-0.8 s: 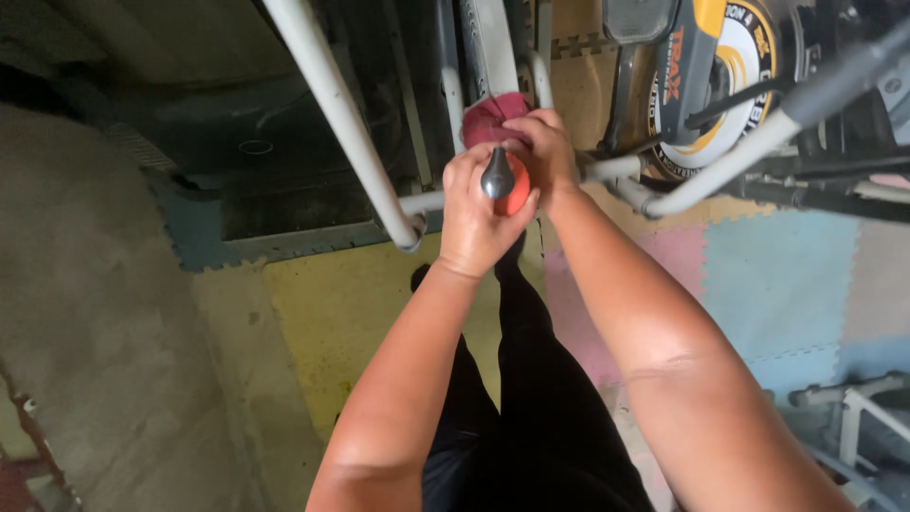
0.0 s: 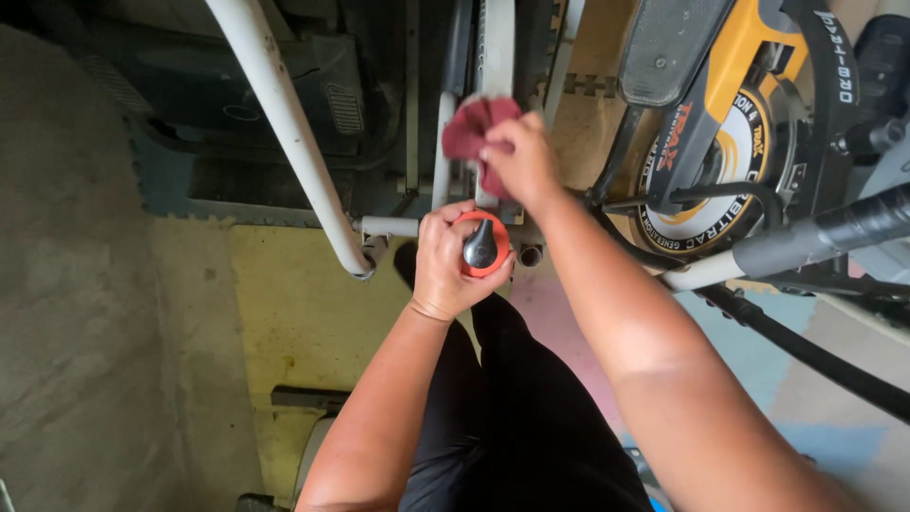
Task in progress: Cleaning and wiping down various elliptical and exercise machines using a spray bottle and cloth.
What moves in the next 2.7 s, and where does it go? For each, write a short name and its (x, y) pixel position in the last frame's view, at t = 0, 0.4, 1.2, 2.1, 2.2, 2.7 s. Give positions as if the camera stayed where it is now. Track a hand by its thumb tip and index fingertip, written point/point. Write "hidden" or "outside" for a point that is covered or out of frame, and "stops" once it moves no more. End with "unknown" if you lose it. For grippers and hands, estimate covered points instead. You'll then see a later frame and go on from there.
orange spray bottle with black nozzle: (482, 245) (476, 238) (494, 222) (506, 203) stops
left hand: (509, 256)/(478, 222) (511, 259)/(450, 197) (529, 224)/(474, 132) (537, 173)/(483, 104) (535, 169)/(482, 104) (547, 179)/(494, 100)
right hand: (484, 154)/(491, 139) (489, 155)/(495, 141) (509, 201)/(519, 159) (506, 239)/(510, 168) (505, 237)/(508, 168) (494, 236)/(519, 170)

